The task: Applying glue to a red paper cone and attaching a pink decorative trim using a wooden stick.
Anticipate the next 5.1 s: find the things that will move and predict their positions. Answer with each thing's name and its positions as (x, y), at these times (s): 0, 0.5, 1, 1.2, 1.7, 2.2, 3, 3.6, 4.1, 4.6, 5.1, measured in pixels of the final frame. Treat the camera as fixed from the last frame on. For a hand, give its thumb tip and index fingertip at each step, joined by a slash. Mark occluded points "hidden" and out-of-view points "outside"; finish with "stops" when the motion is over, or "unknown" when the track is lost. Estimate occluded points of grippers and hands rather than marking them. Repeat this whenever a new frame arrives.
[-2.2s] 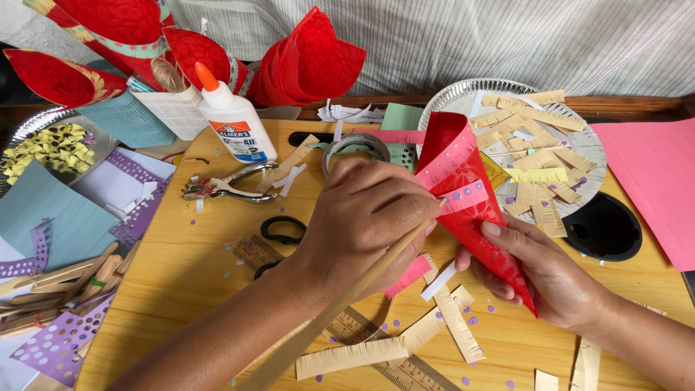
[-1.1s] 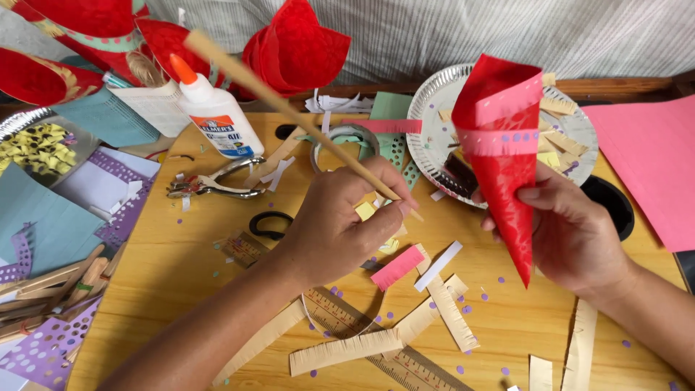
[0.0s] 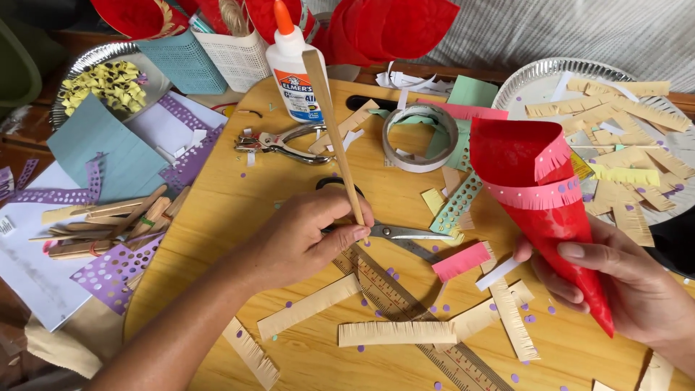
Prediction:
red paper cone with pink fringe trim: (541, 215) (531, 219) (494, 219) (497, 220) (507, 224) (508, 225) (508, 226) (508, 226) (506, 222) stops
long wooden stick: (338, 147) (324, 140) (404, 51) (502, 61) (607, 65) (610, 115) (617, 132) (617, 127) (526, 45) (478, 49) (491, 52)
left hand: (364, 228)/(367, 228) (366, 222)/(371, 223) (451, 166)/(463, 152) (466, 174)/(471, 168) (495, 175)/(496, 168) (497, 181)/(504, 170) (501, 181)/(505, 175) (496, 182)/(502, 176) (484, 169)/(483, 165) (491, 170)/(492, 165) (493, 178)/(494, 173)
right hand: (565, 253)/(523, 253) (549, 258)/(515, 257) (492, 245)/(484, 242) (488, 244)/(479, 238) (492, 241)/(479, 237) (494, 239)/(476, 247) (496, 241)/(481, 231) (495, 242)/(480, 233) (497, 244)/(477, 226) (492, 248)/(482, 227) (490, 249)/(481, 224)

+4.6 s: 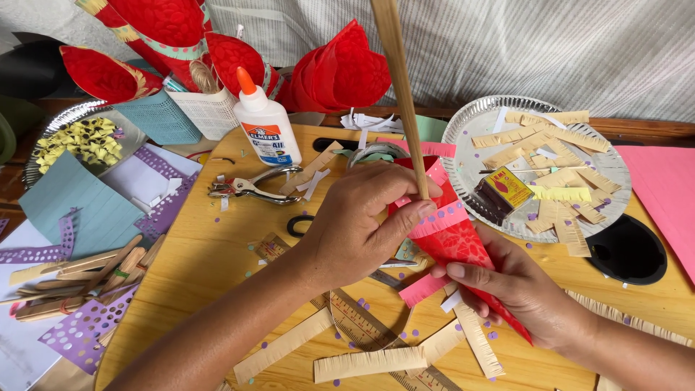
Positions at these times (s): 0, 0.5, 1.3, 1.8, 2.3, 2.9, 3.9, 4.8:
red paper cone with pink fringe trim: (457, 243) (457, 244) (462, 213) (470, 209) (498, 185) (477, 205) (443, 239) (439, 243)
long wooden stick: (405, 103) (416, 105) (296, 84) (301, 105) (376, 133) (362, 202) (214, 189) (340, 322)
left hand: (429, 202)/(431, 198) (433, 209)/(434, 204) (382, 154)/(393, 154) (394, 167)/(402, 164) (426, 210)/(425, 203) (368, 296)/(370, 296) (346, 221)/(353, 214) (368, 259)/(381, 262)
right hand: (451, 270)/(441, 251) (449, 271)/(440, 248) (461, 260)/(459, 221) (469, 250)/(467, 222) (497, 221)/(495, 214) (490, 229)/(476, 211) (459, 267)/(449, 252) (446, 276)/(440, 249)

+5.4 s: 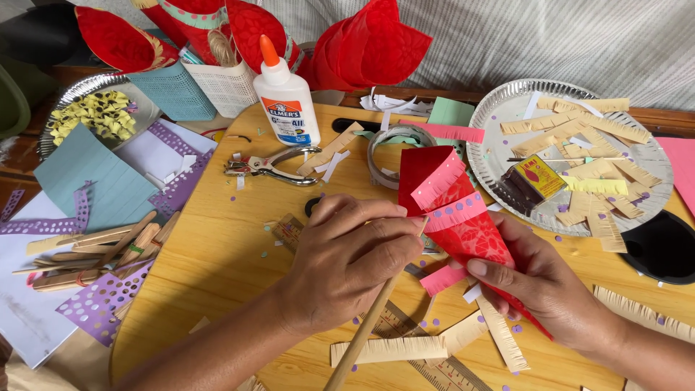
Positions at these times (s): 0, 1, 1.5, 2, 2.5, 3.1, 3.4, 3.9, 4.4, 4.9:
red paper cone with pink fringe trim: (464, 231) (463, 232) (465, 232) (464, 233) (464, 233) (467, 232) (476, 219) (496, 211) stops
long wooden stick: (377, 307) (383, 309) (361, 307) (360, 308) (363, 309) (306, 297) (277, 135) (317, 124) (393, 173) (406, 185)
left hand: (406, 247)/(413, 246) (405, 248)/(414, 249) (403, 240)/(412, 245) (410, 235)/(408, 250) (407, 241)/(410, 249) (409, 237)/(406, 236) (375, 202)/(373, 189) (377, 208)/(375, 200) (388, 269)/(386, 268) (387, 274)/(384, 279)
right hand: (472, 267)/(466, 243) (472, 269)/(465, 246) (475, 266)/(467, 245) (474, 267)/(464, 247) (472, 270)/(463, 249) (476, 267)/(464, 252) (495, 249)/(472, 233) (526, 256)/(483, 240) (507, 242)/(480, 252) (505, 245)/(475, 257)

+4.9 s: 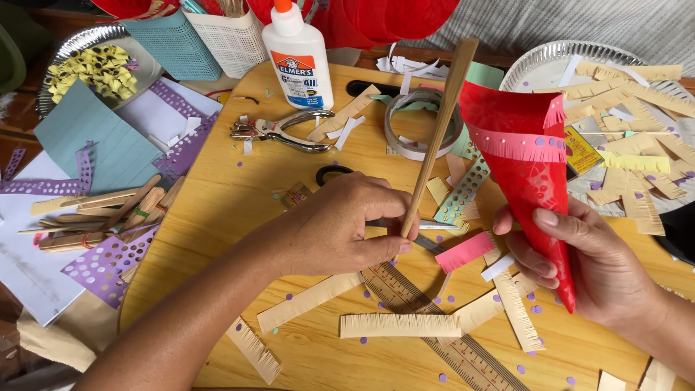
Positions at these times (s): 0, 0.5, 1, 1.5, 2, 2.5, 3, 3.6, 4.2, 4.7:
red paper cone with pink fringe trim: (528, 182) (500, 197) (491, 203) (489, 204) (488, 204) (488, 206) (498, 198) (510, 183) (520, 180) (501, 195)
long wooden stick: (433, 148) (264, 141) (352, 274) (376, 277) (379, 276) (376, 277) (265, 230) (323, 99) (415, 143) (293, 153)
left hand: (407, 243)/(404, 248) (415, 184)/(418, 183) (431, 202)/(441, 204) (429, 209)/(441, 211) (429, 209)/(441, 212) (433, 202)/(439, 214) (422, 185)/(422, 182) (419, 201)/(411, 204) (409, 243)/(390, 252) (418, 199)/(426, 208)
right hand: (538, 217)/(500, 230) (507, 238)/(488, 241) (492, 243)/(481, 240) (490, 246)/(479, 239) (492, 247)/(481, 239) (493, 245)/(484, 237) (516, 228)/(480, 230) (550, 230)/(503, 194) (535, 225)/(497, 217) (511, 236)/(490, 225)

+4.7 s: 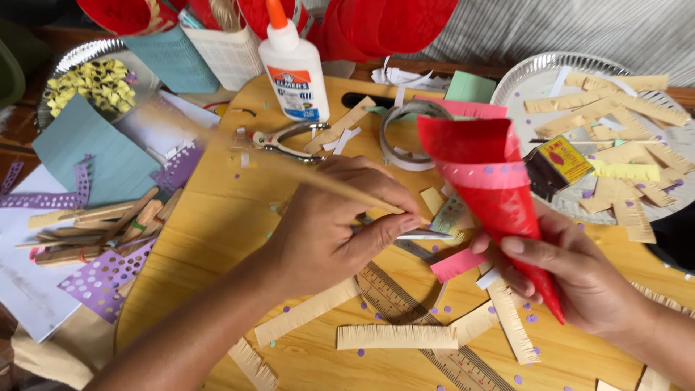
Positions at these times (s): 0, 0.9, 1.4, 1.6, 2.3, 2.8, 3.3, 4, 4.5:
red paper cone with pink fringe trim: (495, 206) (480, 215) (479, 218) (480, 219) (480, 221) (480, 223) (479, 224) (480, 220) (542, 168)
long wooden stick: (288, 169) (325, 289) (335, 288) (338, 287) (350, 288) (353, 289) (349, 291) (301, 292) (331, 118)
left hand: (412, 214)/(420, 221) (425, 212)/(430, 212) (426, 213)/(428, 213) (429, 217)/(429, 214) (435, 219)/(432, 216) (435, 221)/(430, 221) (435, 220)/(429, 219) (427, 223)/(428, 218) (412, 207)/(405, 203)
right hand: (506, 246)/(485, 235) (488, 255)/(479, 241) (492, 255)/(478, 247) (497, 255)/(481, 256) (496, 258)/(481, 258) (496, 260)/(479, 259) (498, 259)/(481, 260) (504, 254)/(483, 253) (541, 219)/(535, 187)

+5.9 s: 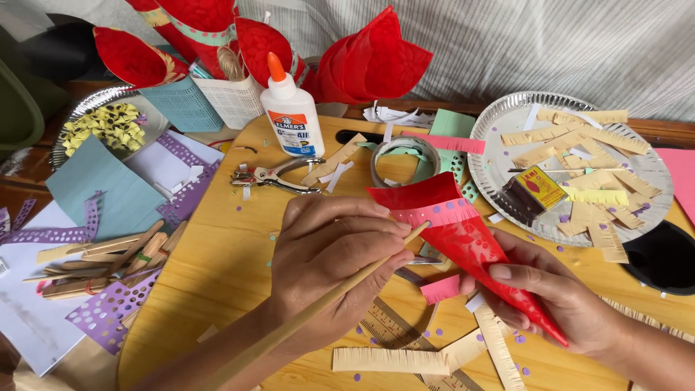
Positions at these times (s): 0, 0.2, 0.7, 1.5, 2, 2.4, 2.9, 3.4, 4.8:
red paper cone with pink fringe trim: (464, 243) (464, 243) (462, 243) (461, 244) (460, 243) (461, 244) (461, 243) (486, 218) (510, 195)
long wooden stick: (315, 308) (327, 307) (333, 304) (342, 306) (345, 306) (345, 307) (342, 306) (240, 277) (358, 235)
left hand: (406, 245)/(398, 243) (405, 240)/(398, 246) (406, 239)/(400, 243) (409, 239)/(400, 244) (411, 238)/(402, 243) (411, 238)/(402, 243) (411, 237)/(402, 243) (393, 235)/(385, 230) (294, 344)/(290, 347)
right hand: (494, 272)/(473, 265) (491, 274)/(477, 272) (490, 274)/(471, 267) (491, 276)/(474, 270) (492, 277)/(475, 273) (493, 278)/(474, 273) (493, 277)/(477, 274) (517, 259)/(486, 245) (526, 241)/(494, 222)

